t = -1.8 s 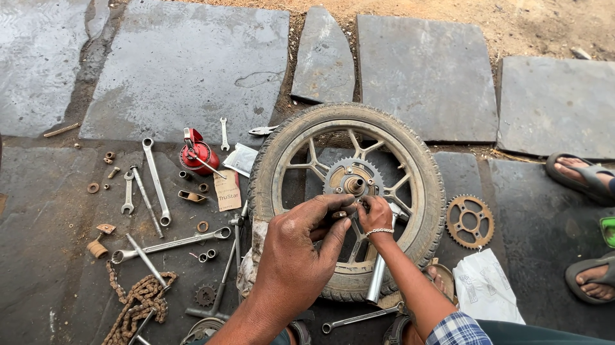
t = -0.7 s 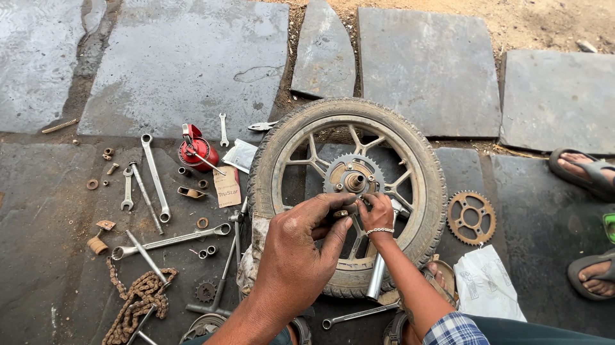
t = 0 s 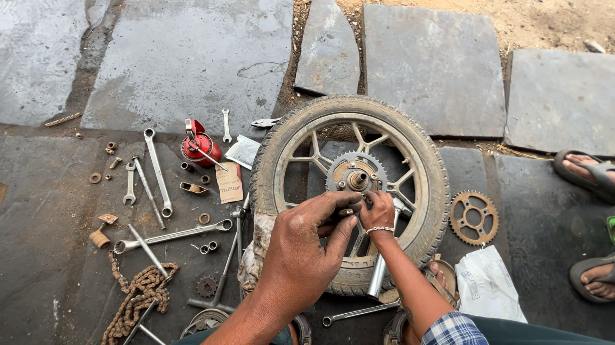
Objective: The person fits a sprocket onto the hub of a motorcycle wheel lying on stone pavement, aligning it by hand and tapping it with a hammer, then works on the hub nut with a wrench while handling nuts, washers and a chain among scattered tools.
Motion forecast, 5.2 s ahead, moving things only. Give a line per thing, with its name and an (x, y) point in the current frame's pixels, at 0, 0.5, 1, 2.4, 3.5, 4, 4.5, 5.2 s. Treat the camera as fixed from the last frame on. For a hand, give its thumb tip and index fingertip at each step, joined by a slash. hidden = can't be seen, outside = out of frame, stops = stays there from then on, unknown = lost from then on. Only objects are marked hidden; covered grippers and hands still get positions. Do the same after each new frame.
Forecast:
small hex nut: (348, 212) (348, 212) (347, 212) (336, 210) (320, 185) (331, 186) (360, 167) hidden
left hand: (353, 221)/(356, 197) (354, 221)/(357, 198) (353, 220)/(357, 197) (344, 221)/(347, 197) (316, 184)/(323, 167) (327, 194)/(311, 151) (334, 204)/(320, 169) (322, 198)/(313, 168)
right hand: (363, 200)/(367, 193) (360, 200)/(369, 191) (361, 201)/(366, 194) (363, 198)/(367, 195) (358, 186)/(357, 178) (333, 193)/(334, 174) (355, 164)/(357, 158) (357, 160)/(363, 161)

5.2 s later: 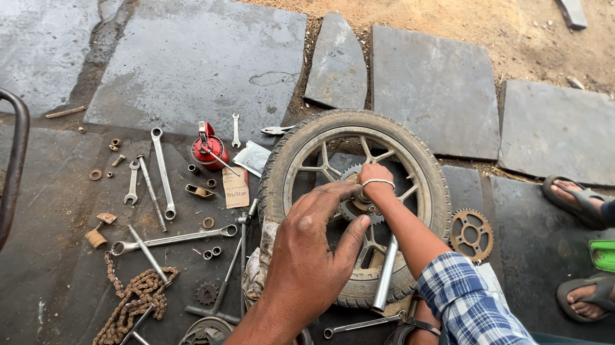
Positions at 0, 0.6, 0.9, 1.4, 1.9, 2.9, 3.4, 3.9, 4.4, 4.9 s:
left hand: (364, 221)/(353, 189) (364, 218)/(354, 186) (360, 208)/(351, 178) (349, 197)/(338, 167) (378, 218)/(371, 188) (391, 275)/(399, 236) (379, 268)/(380, 226) (378, 269)/(379, 223) (378, 264)/(381, 217) (385, 253)/(377, 213)
right hand: (361, 175)/(367, 175) (361, 178)/(365, 172) (370, 172)/(372, 170) (363, 176)/(375, 170) (370, 179)/(373, 173) (370, 174)/(375, 176) (371, 176)/(378, 173) (372, 175)/(373, 175) (373, 180)/(375, 178) (395, 207)/(404, 212)

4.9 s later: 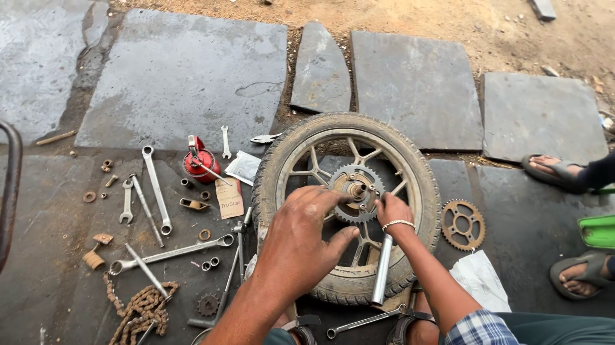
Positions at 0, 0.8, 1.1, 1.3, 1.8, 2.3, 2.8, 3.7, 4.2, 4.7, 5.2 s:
ring spanner: (366, 321) (366, 321) (366, 321) (366, 321) (366, 321) (371, 322) (373, 272) (393, 170) (400, 215) (382, 155) (390, 172)
small hex nut: hidden (370, 174) (373, 174) (378, 176) (381, 181) (381, 181) (375, 188) (368, 197) (363, 192) (363, 186) (360, 188)
left hand: (357, 236)/(347, 199) (352, 246)/(352, 202) (354, 243)/(354, 200) (354, 240)/(354, 200) (368, 239)/(363, 203) (372, 238)/(367, 201) (374, 226)/(367, 185) outside (320, 344)/(328, 326) unknown
right hand: (377, 200)/(386, 204) (367, 188)/(370, 183) (363, 190)/(372, 187) (367, 191)/(371, 189) outside/(344, 341) (339, 326)/(342, 322) (355, 250)/(355, 244) (364, 208)/(372, 203) (355, 197)/(364, 208) (361, 196)/(364, 187) (357, 201)/(368, 199)

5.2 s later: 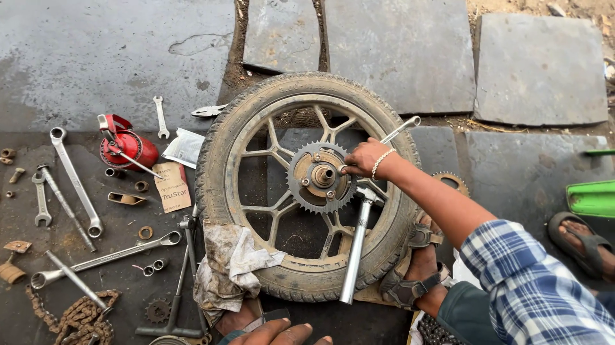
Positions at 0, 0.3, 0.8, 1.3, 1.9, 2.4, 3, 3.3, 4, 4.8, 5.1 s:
ring spanner: (381, 145) (387, 146) (387, 140) (407, 169) (410, 146) (404, 116) (415, 129) (396, 175) (401, 122) (429, 167) (413, 114)
small hex nut: (343, 170) (344, 169) (344, 166) (349, 163) (352, 158) stops
left hand: outside/(322, 335) outside/(310, 340) (319, 225)/(330, 198) (324, 177)/(337, 167) stops
right hand: (342, 174)/(354, 170) (339, 172)/(354, 168) (343, 165)/(357, 154) (344, 179)/(362, 182) (344, 163)/(359, 170) (342, 165)/(361, 159) (347, 171)/(345, 163) (343, 192)/(349, 175) (340, 164)/(352, 153) (340, 175)/(354, 190) (337, 166)/(354, 153)

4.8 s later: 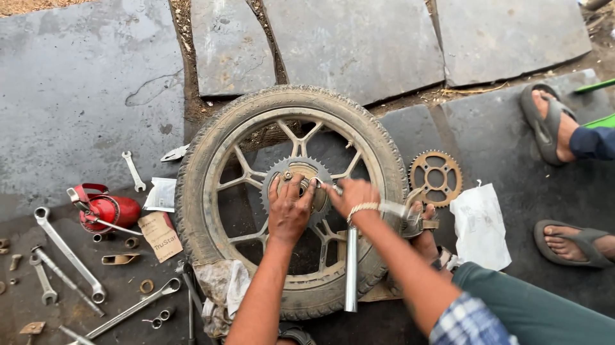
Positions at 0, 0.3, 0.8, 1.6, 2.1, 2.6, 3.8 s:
ring spanner: (361, 199) (344, 139) (348, 211) (359, 161) (357, 206) (347, 147) (347, 224)
right hand: (322, 186)/(342, 196) (317, 178)/(333, 158) (327, 198)/(339, 200) (320, 177)/(340, 167) (329, 189)/(342, 205) (320, 174)/(342, 161) (332, 209)/(342, 218)

